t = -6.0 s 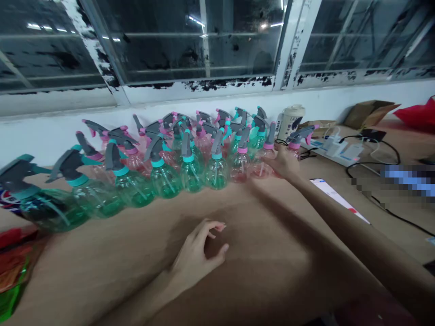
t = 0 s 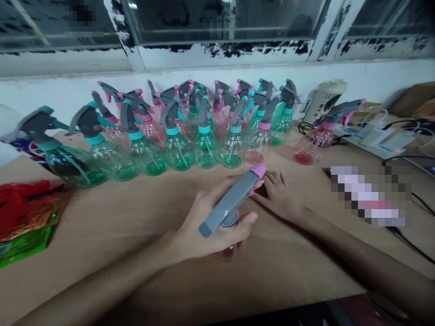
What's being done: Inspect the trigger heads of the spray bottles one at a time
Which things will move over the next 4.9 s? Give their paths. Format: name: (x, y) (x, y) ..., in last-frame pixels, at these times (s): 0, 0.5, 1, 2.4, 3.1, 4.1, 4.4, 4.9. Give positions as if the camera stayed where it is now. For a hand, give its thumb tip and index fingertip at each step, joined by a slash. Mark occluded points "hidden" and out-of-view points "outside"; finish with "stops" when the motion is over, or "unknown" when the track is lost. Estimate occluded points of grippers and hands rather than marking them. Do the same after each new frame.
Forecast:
pink spray bottle with grey trigger head: (230, 217) (231, 216) (217, 199) (228, 216) (232, 212) (294, 133) stops
left hand: (252, 217)/(256, 183) (252, 216)/(258, 199) (235, 181)/(235, 178) (257, 220)/(258, 183) (265, 235)/(249, 173) (234, 208)/(234, 187) stops
right hand: (250, 193)/(255, 175) (251, 193)/(255, 175) (248, 195)/(253, 173) (248, 196)/(250, 178) (221, 257)/(228, 212) unknown

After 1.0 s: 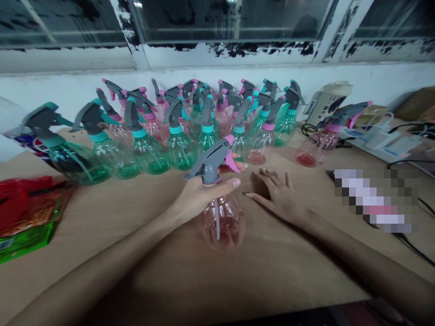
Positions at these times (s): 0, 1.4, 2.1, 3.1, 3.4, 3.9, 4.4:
pink spray bottle with grey trigger head: (220, 199) (232, 216) (236, 213) (299, 134) stops
left hand: (239, 182)/(239, 178) (262, 221)/(263, 184) (270, 237)/(255, 173) (236, 208)/(237, 187) (236, 208)/(237, 187) (237, 209)/(237, 188) (238, 209)/(238, 190)
right hand: (250, 196)/(256, 174) (250, 197)/(252, 179) (223, 258)/(231, 212) unknown

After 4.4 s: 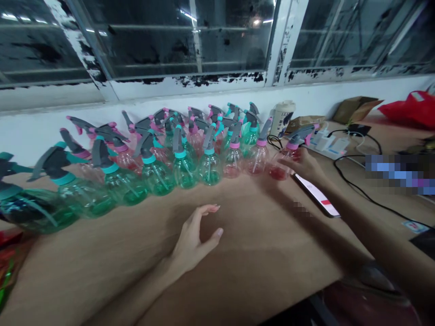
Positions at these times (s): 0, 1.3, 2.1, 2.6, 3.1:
left hand: (218, 229)/(216, 210) (208, 229)/(219, 224) (217, 222)/(216, 223) (212, 220)/(217, 216) (218, 224)/(220, 208)

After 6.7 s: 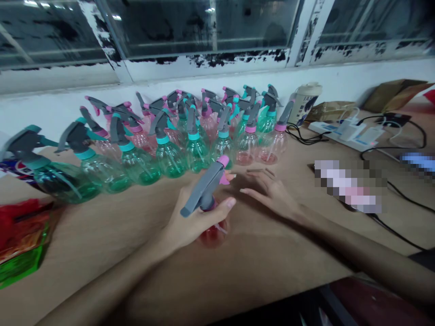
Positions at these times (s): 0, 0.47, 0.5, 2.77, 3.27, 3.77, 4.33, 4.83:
pink spray bottle with grey trigger head: (211, 206) (219, 216) (221, 218) (302, 140) stops
green spray bottle with grey trigger head: (52, 173) (52, 173) (52, 173) (52, 173) (44, 182) (64, 224) (189, 216) (191, 211)
right hand: (245, 193)/(245, 175) (203, 265)/(211, 210) (202, 263)/(210, 212) (289, 177)/(303, 157) unknown

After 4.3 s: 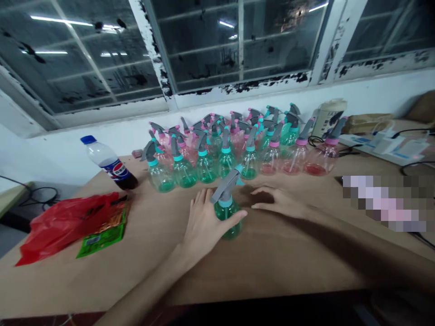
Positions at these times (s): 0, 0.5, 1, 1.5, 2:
green spray bottle with grey trigger head: (228, 207) (231, 201) stops
left hand: (241, 211)/(225, 190) (244, 191)/(249, 174) (245, 189)/(252, 178) (248, 185)/(246, 190) (252, 197)/(253, 179)

